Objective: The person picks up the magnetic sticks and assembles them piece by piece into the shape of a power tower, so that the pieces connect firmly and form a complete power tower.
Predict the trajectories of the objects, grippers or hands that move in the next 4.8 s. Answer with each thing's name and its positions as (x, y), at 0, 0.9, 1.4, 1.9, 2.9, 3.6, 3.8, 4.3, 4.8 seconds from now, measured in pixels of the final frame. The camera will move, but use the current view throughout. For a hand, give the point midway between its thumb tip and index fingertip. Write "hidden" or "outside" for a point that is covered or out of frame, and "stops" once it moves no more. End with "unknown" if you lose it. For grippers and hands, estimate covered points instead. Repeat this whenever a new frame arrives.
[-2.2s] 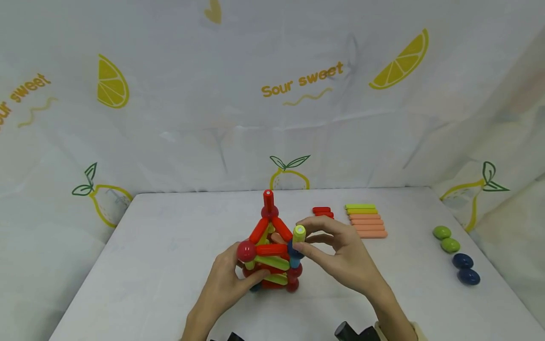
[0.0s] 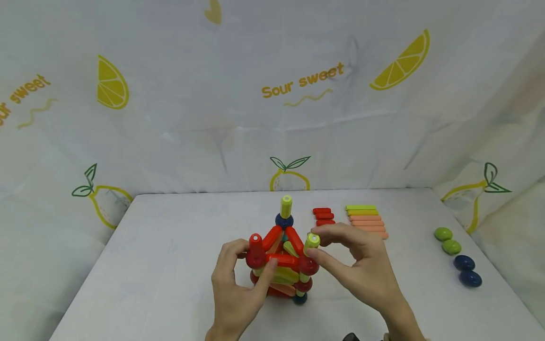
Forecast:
magnetic stick-and-ball tower: (284, 263) (280, 259) (280, 254) (279, 253) (279, 253) (274, 260) (274, 260) (278, 253) (279, 252)
short lime-green stick: (286, 207) (275, 203) (275, 198) stops
dark blue ball: (470, 278) (470, 278) (470, 278) (451, 259) (425, 232) (254, 224) stops
left hand: (273, 252) (268, 244) (270, 246) (271, 249) (266, 239) stops
right hand: (320, 245) (311, 253) (323, 243) unknown

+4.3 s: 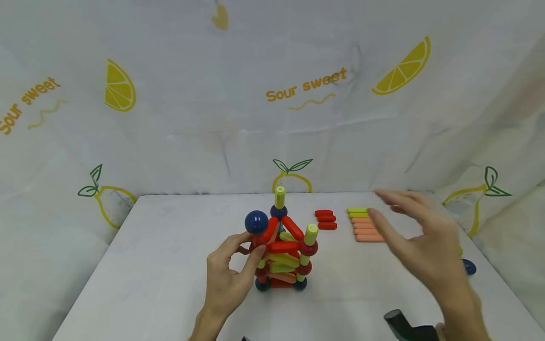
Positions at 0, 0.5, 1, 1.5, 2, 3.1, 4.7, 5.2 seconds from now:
dark blue ball: (468, 267) (466, 264) (466, 264) (400, 204) (315, 220) stops
lime-green ball: (453, 251) (453, 251) (453, 251) (453, 251) (453, 251) (453, 251) hidden (324, 170)
right hand: (381, 207) (470, 263) (475, 263) (405, 211) (320, 228) (318, 226) unknown

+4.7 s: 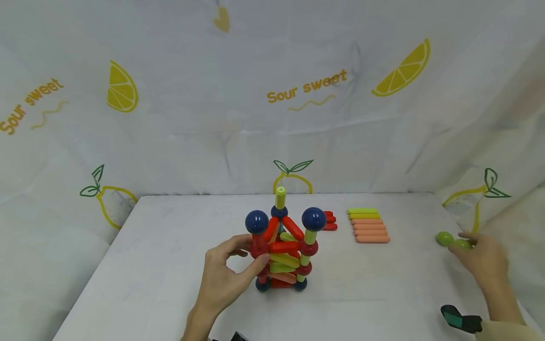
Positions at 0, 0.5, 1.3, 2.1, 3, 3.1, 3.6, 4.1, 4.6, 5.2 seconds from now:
short lime-green stick: (280, 198) (280, 198) (280, 198) (280, 198) (280, 198) (280, 198) (280, 198) (280, 198) (280, 198) (288, 207)
short lime-green stick: (310, 237) (310, 237) (310, 237) (310, 237) (310, 237) (310, 237) hidden hidden hidden (304, 254)
dark blue ball: (313, 219) (313, 219) (313, 219) (313, 219) (313, 219) (313, 219) (313, 219) (313, 219) (313, 219) (307, 236)
lime-green ball: hidden (325, 171) (279, 184) (279, 184) (279, 184) (279, 184) (279, 184) (279, 184) (279, 184) (289, 190)
long peach stick: (373, 240) (373, 240) (373, 240) (367, 239) (351, 179) (343, 177) (281, 212) (281, 231) (280, 233) (278, 240)

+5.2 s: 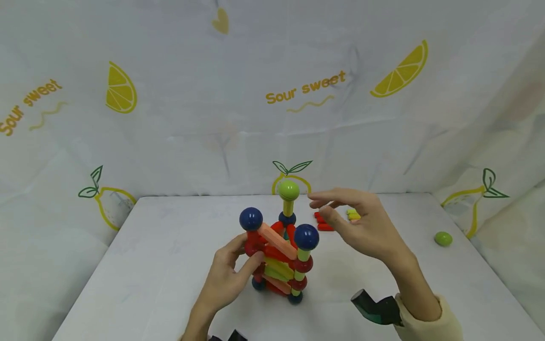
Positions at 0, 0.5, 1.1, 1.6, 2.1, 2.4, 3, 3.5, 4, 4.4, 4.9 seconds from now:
short lime-green stick: (288, 207) (293, 208) (295, 210) (305, 222) (307, 225) (310, 231) hidden hidden (307, 247) (287, 259) (287, 259)
short lime-green stick: (303, 255) (275, 253) (268, 251) (261, 245) (259, 241) (259, 236) (260, 232) (262, 233) (258, 231) (254, 221) (253, 221)
dark blue ball: (250, 219) (246, 196) (247, 192) (263, 185) (269, 183) (274, 178) (287, 182) (287, 182) (294, 187) (304, 197) (304, 197)
dark blue ball: (307, 237) (274, 235) (266, 232) (256, 227) (256, 223) (255, 218) (258, 214) (260, 216) (256, 213) (253, 202) (254, 202)
lime-green ball: (289, 190) (294, 192) (296, 193) (306, 204) (308, 208) (314, 208) (311, 217) (308, 219) (310, 229) (288, 240) (289, 240)
long peach stick: (278, 241) (257, 222) (254, 212) (263, 206) (267, 207) (271, 213) (279, 202) (279, 202) (279, 208) stops
long peach stick: hidden hidden (362, 233) (357, 221) (312, 179) (280, 191) (280, 225) (281, 228) (283, 235) (268, 233) (268, 233)
left hand: (268, 242) (255, 233) (270, 239) (277, 245) (272, 244) (272, 241) (269, 234) (271, 237) (271, 237) (259, 235) (278, 243)
right hand: (320, 206) (347, 208) (364, 236) (359, 220) (318, 177) (284, 195) (283, 229) (280, 231) (303, 207) (344, 196) (365, 230)

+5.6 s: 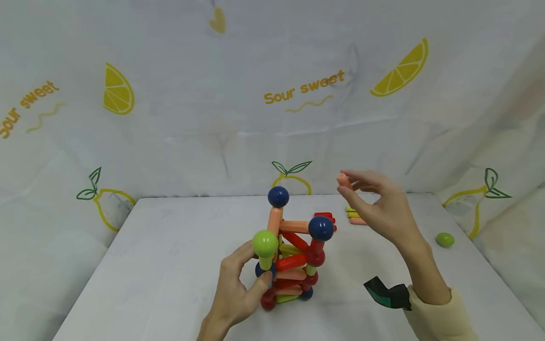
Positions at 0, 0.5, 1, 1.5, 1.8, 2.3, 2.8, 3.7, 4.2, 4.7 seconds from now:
dark blue ball: (321, 228) (319, 230) (313, 238) stops
lime-green ball: (265, 243) (261, 241) (258, 237) stops
long peach stick: (344, 181) (283, 218) (283, 247) stops
short red stick: (328, 229) (328, 229) (328, 229) (328, 229) (328, 229) (328, 229) (331, 229) (294, 191) (282, 235) (283, 243)
right hand: (348, 188) (285, 226) (281, 253) (300, 221) (331, 196) (345, 224) (331, 235) (297, 195) (279, 239) (281, 248)

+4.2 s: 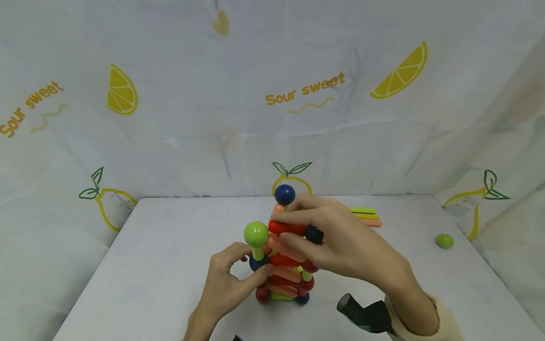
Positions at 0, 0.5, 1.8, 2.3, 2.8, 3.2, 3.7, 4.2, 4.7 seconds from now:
magnetic stick-and-ball tower: (284, 259) (284, 259) (278, 254) (286, 257) (287, 258) (287, 259) (285, 262) (276, 260) (266, 251)
short lime-green stick: (258, 254) (258, 254) (252, 216) hidden hidden hidden hidden (284, 215) (287, 214)
short lime-green stick: hidden hidden (302, 224) (315, 247) (316, 251) (316, 250) (317, 248) (303, 262) (265, 260)
dark blue ball: (314, 234) (314, 234) (272, 245) (264, 247) (262, 245) (262, 245) (262, 245) (245, 235) (235, 202)
dark blue ball: (284, 194) (284, 194) (304, 207) (318, 229) (320, 233) (325, 235) (316, 240) (307, 244) (264, 242)
lime-green ball: (256, 234) (256, 234) (252, 199) (273, 197) (279, 198) (279, 197) (279, 197) (282, 198) (287, 198)
long peach stick: hidden hidden (290, 239) (292, 252) (292, 252) (292, 253) (283, 254) (275, 256) (247, 236)
long peach stick: (277, 212) (277, 212) (281, 216) (290, 227) (294, 229) (293, 230) (291, 231) (290, 232) (278, 232)
long peach stick: (285, 249) (285, 249) (258, 244) hidden hidden hidden hidden (269, 225) (265, 214)
short red stick: (287, 228) (288, 235) (260, 220) (269, 220) (271, 219) (271, 218) (271, 218) (265, 215) (262, 199)
short red stick: hidden hidden (320, 223) (334, 226) (319, 190) (297, 232) (288, 242) (275, 240) (249, 220)
left hand: (275, 261) (275, 261) (270, 244) (277, 254) (278, 262) (277, 262) (284, 263) (269, 253) (247, 232)
right hand: (281, 238) (283, 246) (323, 224) (333, 232) (320, 198) (296, 240) (287, 251) (318, 195) (323, 210)

